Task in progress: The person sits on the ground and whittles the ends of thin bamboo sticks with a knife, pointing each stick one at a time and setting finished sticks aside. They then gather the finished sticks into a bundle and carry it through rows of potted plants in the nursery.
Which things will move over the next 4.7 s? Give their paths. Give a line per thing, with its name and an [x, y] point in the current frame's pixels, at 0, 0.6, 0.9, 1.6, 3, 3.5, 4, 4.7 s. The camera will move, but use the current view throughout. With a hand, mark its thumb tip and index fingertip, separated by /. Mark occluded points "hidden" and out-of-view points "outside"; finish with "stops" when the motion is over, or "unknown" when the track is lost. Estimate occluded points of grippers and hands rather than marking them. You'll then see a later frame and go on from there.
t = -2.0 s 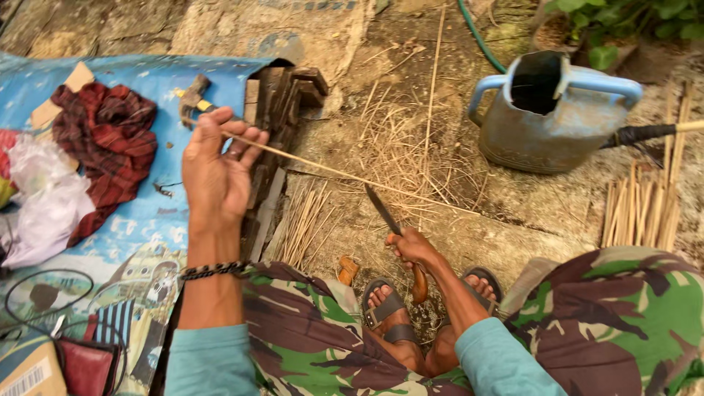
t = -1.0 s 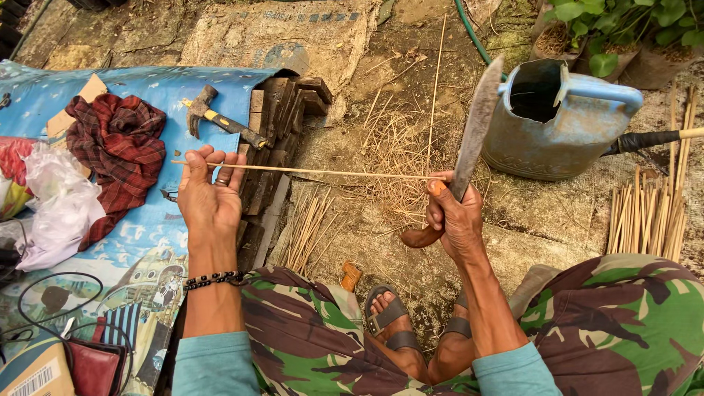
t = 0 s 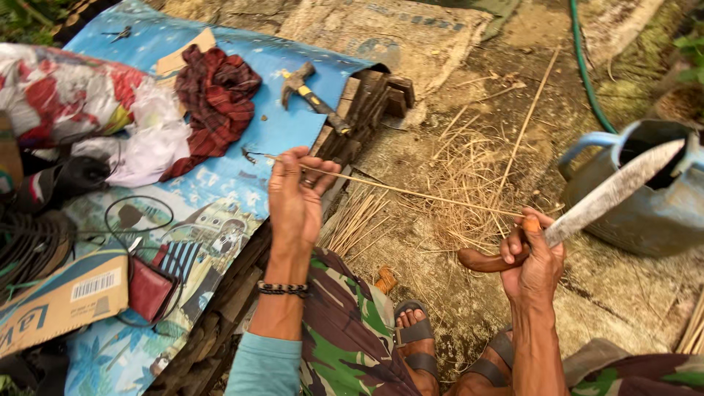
knife with curved wooden handle: [563, 225] [535, 232] [523, 212] [550, 218] [432, 239] [449, 252] [425, 242] [496, 223]
thin bamboo stick: [396, 190] [395, 203] [383, 198] [371, 209] [392, 333] [410, 345] [389, 339] [361, 312]
left hand: [286, 157]/[304, 153] [306, 181]/[329, 170] [294, 179]/[314, 168] [269, 198]/[284, 187] [443, 245]/[441, 266] [449, 251]/[458, 263] [424, 241]/[429, 258] [408, 197]/[419, 207]
right hand: [532, 221]/[528, 213] [511, 226]/[510, 224] [508, 216]/[490, 213] [517, 219]/[510, 211] [445, 245]/[441, 237] [454, 242]/[456, 237] [448, 241]/[436, 226] [483, 240]/[476, 230]

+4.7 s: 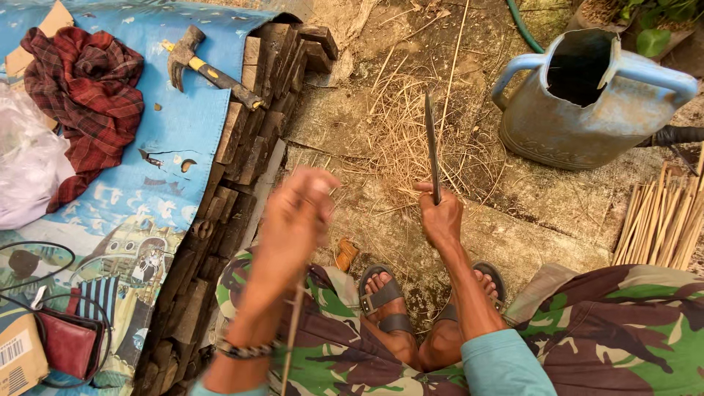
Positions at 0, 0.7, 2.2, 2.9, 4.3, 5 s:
knife with curved wooden handle: [435, 176] [442, 189] [435, 142] [447, 161] [416, 132] [333, 174]
thin bamboo stick: [453, 66] [453, 66] [440, 18] [237, 13] [366, 159] [381, 82]
left hand: [324, 177]/[340, 185] [293, 156]/[298, 154] [378, 71]/[377, 54] [272, 16]/[276, 18] [348, 165]/[343, 179] [339, 181]/[345, 194]
right hand: [425, 196]/[417, 187] [430, 199]/[424, 194] [432, 144]/[435, 147] [430, 150]/[434, 150] [383, 151]/[388, 159] [359, 178]/[347, 173]

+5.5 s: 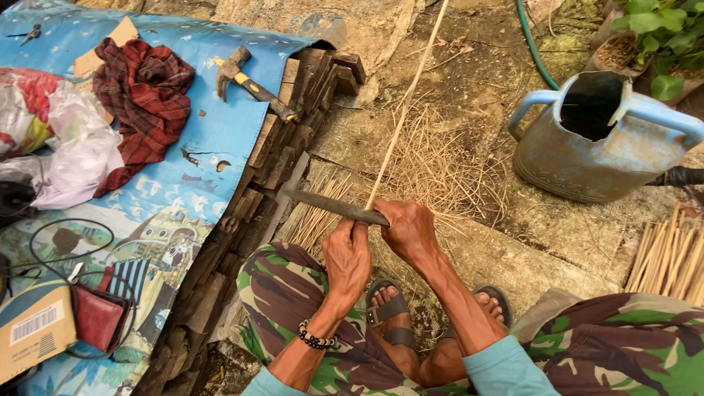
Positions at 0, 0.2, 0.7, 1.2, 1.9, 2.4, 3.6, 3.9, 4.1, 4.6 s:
knife with curved wooden handle: [357, 213] [363, 213] [370, 223] [426, 170] [434, 172] [416, 185] [387, 224] [381, 221] [386, 227] [395, 227]
thin bamboo stick: [394, 143] [391, 144] [387, 176] [377, 193] [399, 218] [384, 219] [376, 188] stops
left hand: [361, 220]/[370, 221] [360, 216]/[365, 224] [362, 224]/[372, 240] [356, 229]/[364, 248] [388, 260]/[395, 280] [378, 245]/[375, 225] [352, 180]/[355, 179] stops
right hand: [383, 207]/[379, 214] [383, 207]/[380, 214] [378, 221]/[374, 229] [395, 194]/[379, 191] [411, 182]/[403, 198] [399, 192]/[387, 202] [389, 234]/[386, 227] [390, 239]/[386, 231] [392, 238]/[390, 233] [399, 237]/[395, 234]

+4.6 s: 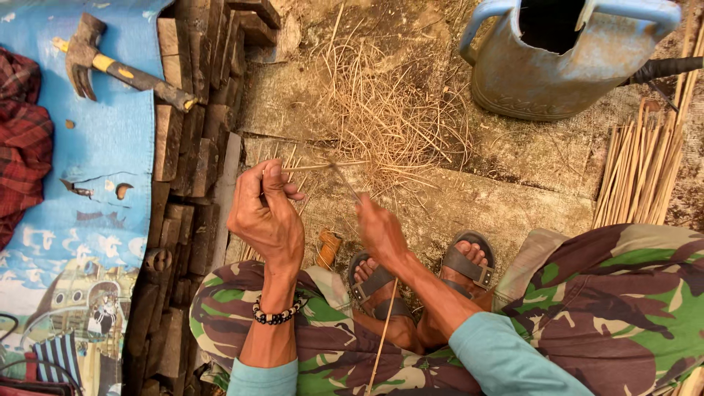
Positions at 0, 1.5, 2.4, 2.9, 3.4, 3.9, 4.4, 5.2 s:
knife with curved wooden handle: [352, 192] [367, 195] [353, 198] [380, 198] [377, 193] [344, 199] [354, 198] [388, 199]
left hand: [274, 165]/[280, 161] [279, 162]/[279, 161] [278, 163]/[280, 164] [273, 162]/[276, 165] [273, 161]/[276, 167] [276, 166]/[275, 175] stops
right hand: [359, 203]/[354, 200] [368, 206]/[362, 200] [365, 208]/[360, 193] [381, 208]/[379, 208] [381, 210]/[377, 208] [350, 211]/[347, 202] [359, 205]/[355, 222] [386, 210]/[384, 209]

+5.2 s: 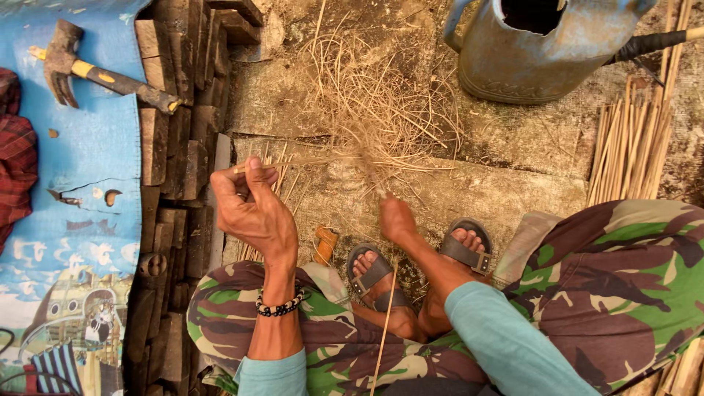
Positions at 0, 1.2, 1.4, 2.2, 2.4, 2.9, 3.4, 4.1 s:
knife with curved wooden handle: [380, 189] [339, 189] [352, 190] [377, 188] [352, 192] [350, 194] [380, 192] [384, 190]
thin bamboo stick: [286, 164] [287, 166] [290, 165] [290, 165] [288, 164] [290, 165] [288, 167] [248, 156]
left hand: [253, 158]/[255, 170] [266, 157]/[275, 162] [269, 157]/[275, 161] [267, 156]/[276, 164] [268, 156]/[276, 165] [268, 156]/[276, 164] [267, 157]/[275, 165] [206, 148]/[221, 162]
right hand: [378, 201]/[376, 200] [348, 194]/[348, 202] [357, 192]/[355, 195] [374, 197]/[374, 198] [356, 199]/[351, 199] [361, 200]/[360, 199] [385, 201]/[390, 196] [373, 190]/[379, 198]

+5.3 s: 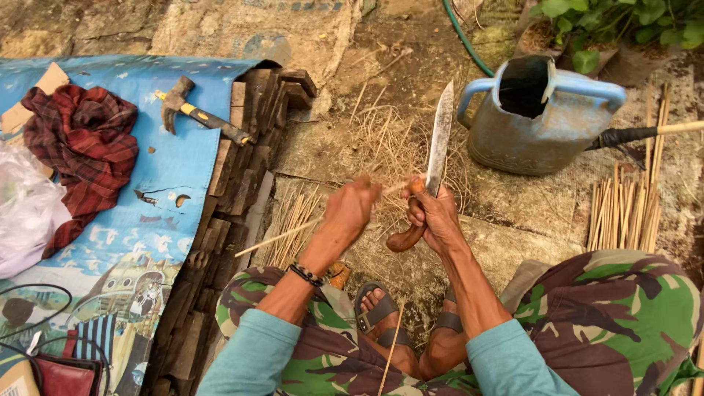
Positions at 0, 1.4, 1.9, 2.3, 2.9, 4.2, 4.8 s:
knife with curved wooden handle: [433, 176] [362, 228] [396, 238] [385, 232] [375, 235] [374, 234] [395, 240]
thin bamboo stick: [321, 220] [335, 195] [330, 197] [332, 195] stops
left hand: [370, 180]/[375, 183] [330, 190]/[330, 189] stops
right hand: [417, 182]/[409, 181] [374, 235]/[375, 242] [392, 244]/[393, 249] [385, 240]/[384, 239] [375, 236]/[370, 236] [375, 236]/[377, 239] [389, 247]/[393, 244]

